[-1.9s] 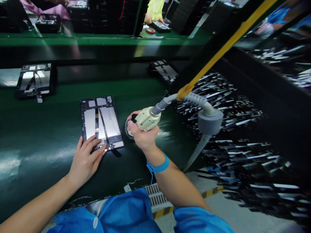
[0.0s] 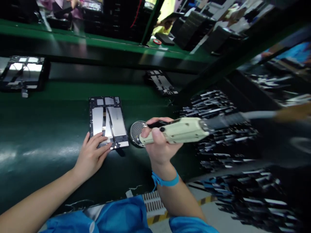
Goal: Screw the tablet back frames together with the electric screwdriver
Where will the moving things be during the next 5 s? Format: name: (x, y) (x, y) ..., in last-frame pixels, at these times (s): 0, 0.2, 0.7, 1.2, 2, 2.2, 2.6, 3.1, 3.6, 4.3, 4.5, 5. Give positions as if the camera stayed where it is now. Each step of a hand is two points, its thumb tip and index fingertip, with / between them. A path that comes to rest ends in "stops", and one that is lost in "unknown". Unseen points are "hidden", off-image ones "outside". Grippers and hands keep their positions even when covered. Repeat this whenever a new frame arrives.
pale green electric screwdriver: (177, 131) (149, 134) (138, 137) (166, 133) (162, 129) (180, 132) (132, 135) (150, 144) (135, 139) (134, 139) (132, 142) (163, 129)
open tablet back frame: (108, 123) (108, 123) (108, 123) (108, 123) (108, 123) (108, 123) (108, 123) (108, 123) (108, 123) (108, 123) (108, 123) (89, 94)
left hand: (107, 148)/(112, 145) (107, 148)/(113, 145) (108, 148)/(114, 145) (104, 149)/(110, 146) (104, 149)/(110, 145) (108, 150)/(111, 143) (109, 151)/(113, 142) (109, 151)/(113, 142) (108, 149)/(112, 141) (109, 149)/(113, 141) (108, 149)/(113, 141) (95, 116)/(97, 112)
right hand: (150, 127)/(156, 121) (128, 134)/(134, 125) (115, 138)/(120, 130) (136, 131)/(141, 124) (143, 128)/(148, 123) (150, 127)/(157, 122) (111, 137)/(114, 128) (120, 143)/(126, 132) (115, 139)/(120, 130) (113, 138)/(118, 130) (111, 140)/(117, 132) (139, 125)/(143, 119)

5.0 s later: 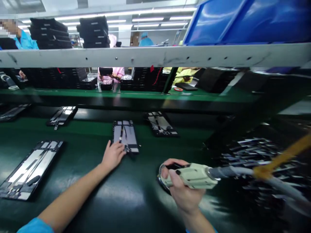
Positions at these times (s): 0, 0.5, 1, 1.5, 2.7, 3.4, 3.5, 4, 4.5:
pale green electric screwdriver: (192, 177) (206, 179) (204, 182) (202, 177) (190, 170) (188, 173) (193, 178) (190, 180) (206, 183)
open tablet back frame: (125, 136) (112, 125) stops
open tablet back frame: (161, 124) (161, 124) (160, 125) hidden (139, 180) (136, 163) stops
left hand: (125, 153)/(127, 150) (139, 133)/(136, 132) (152, 126)/(147, 126) unknown
right hand: (167, 167)/(171, 163) (183, 171)/(186, 167) (182, 174)/(183, 170) (182, 169)/(183, 167) (170, 167)/(171, 163) (168, 171)/(170, 166) (171, 174)/(173, 168) (169, 177)/(172, 173) (176, 176)/(181, 170)

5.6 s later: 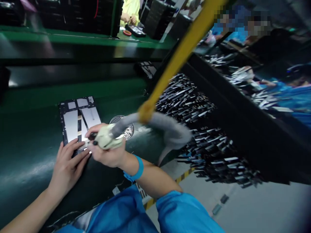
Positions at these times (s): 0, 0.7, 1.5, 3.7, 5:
pale green electric screwdriver: hidden (137, 124) (100, 136) (121, 120) hidden
open tablet back frame: outside outside outside outside (81, 137)
left hand: (83, 155)/(89, 151) (85, 155)/(91, 150) (91, 155)/(91, 144) outside (93, 161)/(91, 154)

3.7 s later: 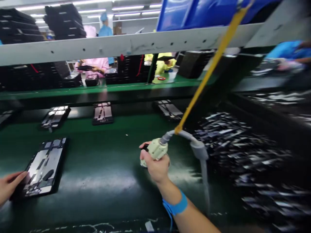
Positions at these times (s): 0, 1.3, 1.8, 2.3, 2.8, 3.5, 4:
pale green electric screwdriver: (156, 150) hidden (163, 151) (166, 149) (175, 155) stops
open tablet back frame: (45, 167) (122, 157) (122, 157) (123, 147) stops
left hand: (31, 168)/(27, 173) (128, 184)/(126, 177) (123, 188)/(126, 180) (123, 185)/(127, 179) (123, 172)/(125, 169) stops

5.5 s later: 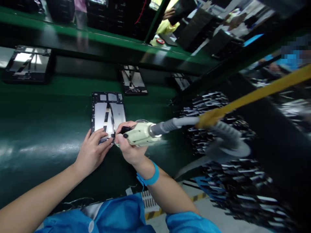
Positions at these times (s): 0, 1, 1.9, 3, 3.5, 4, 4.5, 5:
pale green electric screwdriver: (140, 135) (174, 131) (137, 131) (171, 130) (160, 127) (158, 128) (164, 124) (166, 123)
open tablet back frame: (108, 117) (108, 117) (108, 117) (75, 119) (68, 63) (61, 65) stops
open tablet back frame: (133, 80) (133, 80) (133, 80) (133, 80) (133, 80) (120, 74) (107, 131) (109, 136)
left hand: (108, 144)/(113, 141) (108, 144)/(112, 141) (109, 146)/(113, 137) (80, 141)/(80, 134) (91, 85)/(88, 80) (99, 75)/(96, 75) (86, 137)/(79, 124) (107, 165)/(113, 159)
right hand: (116, 136)/(122, 128) (155, 126)/(161, 123) (114, 132)/(119, 124) (147, 127)/(153, 122) (143, 125)/(145, 121) (147, 127)/(148, 125) (147, 123)/(148, 119) (148, 123)/(150, 118)

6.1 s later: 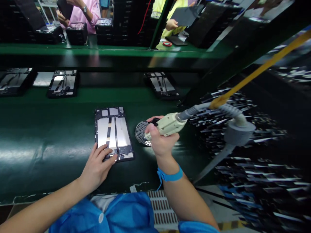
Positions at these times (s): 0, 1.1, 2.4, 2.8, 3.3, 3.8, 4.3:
pale green electric screwdriver: (169, 125) (172, 128) (159, 131) (176, 128) (175, 127) (137, 129) (132, 131)
left hand: (109, 159)/(117, 155) (113, 145)/(118, 143) (113, 145)/(117, 143) (113, 145)/(118, 143) (114, 145)/(118, 143) (117, 148)/(118, 139) (117, 148)/(119, 140)
right hand: (149, 123)/(152, 120) (154, 125)/(159, 122) (137, 128)/(141, 123) (158, 124)/(163, 122) (158, 123)/(162, 121) (119, 129)/(124, 123) (114, 131)/(118, 126)

